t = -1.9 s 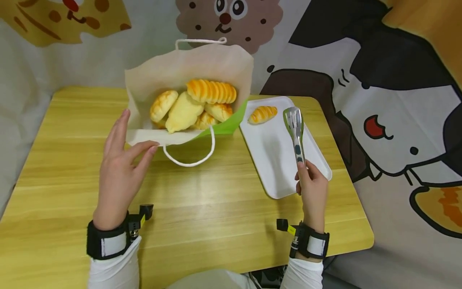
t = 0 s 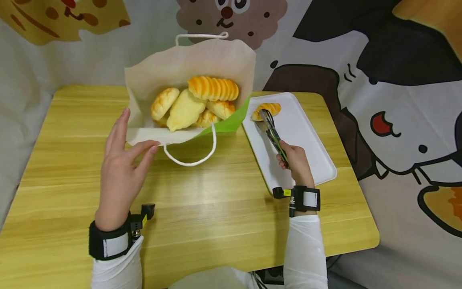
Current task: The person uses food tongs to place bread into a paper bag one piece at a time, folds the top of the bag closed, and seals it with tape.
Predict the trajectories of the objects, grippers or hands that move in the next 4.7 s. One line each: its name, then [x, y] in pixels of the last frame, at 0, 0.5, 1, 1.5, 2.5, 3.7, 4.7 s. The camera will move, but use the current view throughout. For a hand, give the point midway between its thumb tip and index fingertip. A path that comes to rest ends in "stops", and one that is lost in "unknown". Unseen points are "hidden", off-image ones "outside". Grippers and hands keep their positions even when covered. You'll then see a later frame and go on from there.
metal food tongs: [273, 136] [270, 135] [274, 137] [284, 142] [304, 133] [224, 117] [191, 112]
small striped croissant bread: [266, 110] [266, 109] [271, 109] [282, 113] [282, 77] [168, 88] [136, 105]
right hand: [282, 145] [277, 145] [281, 148] [292, 156] [325, 161] [256, 133] [220, 125]

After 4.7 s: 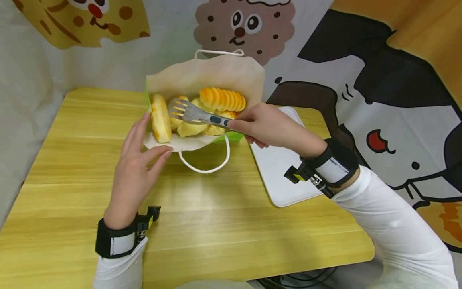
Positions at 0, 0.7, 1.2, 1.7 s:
metal food tongs: [209, 119] [237, 103] [266, 143] [256, 171]
right hand: [235, 132] [265, 128] [288, 166] [273, 185]

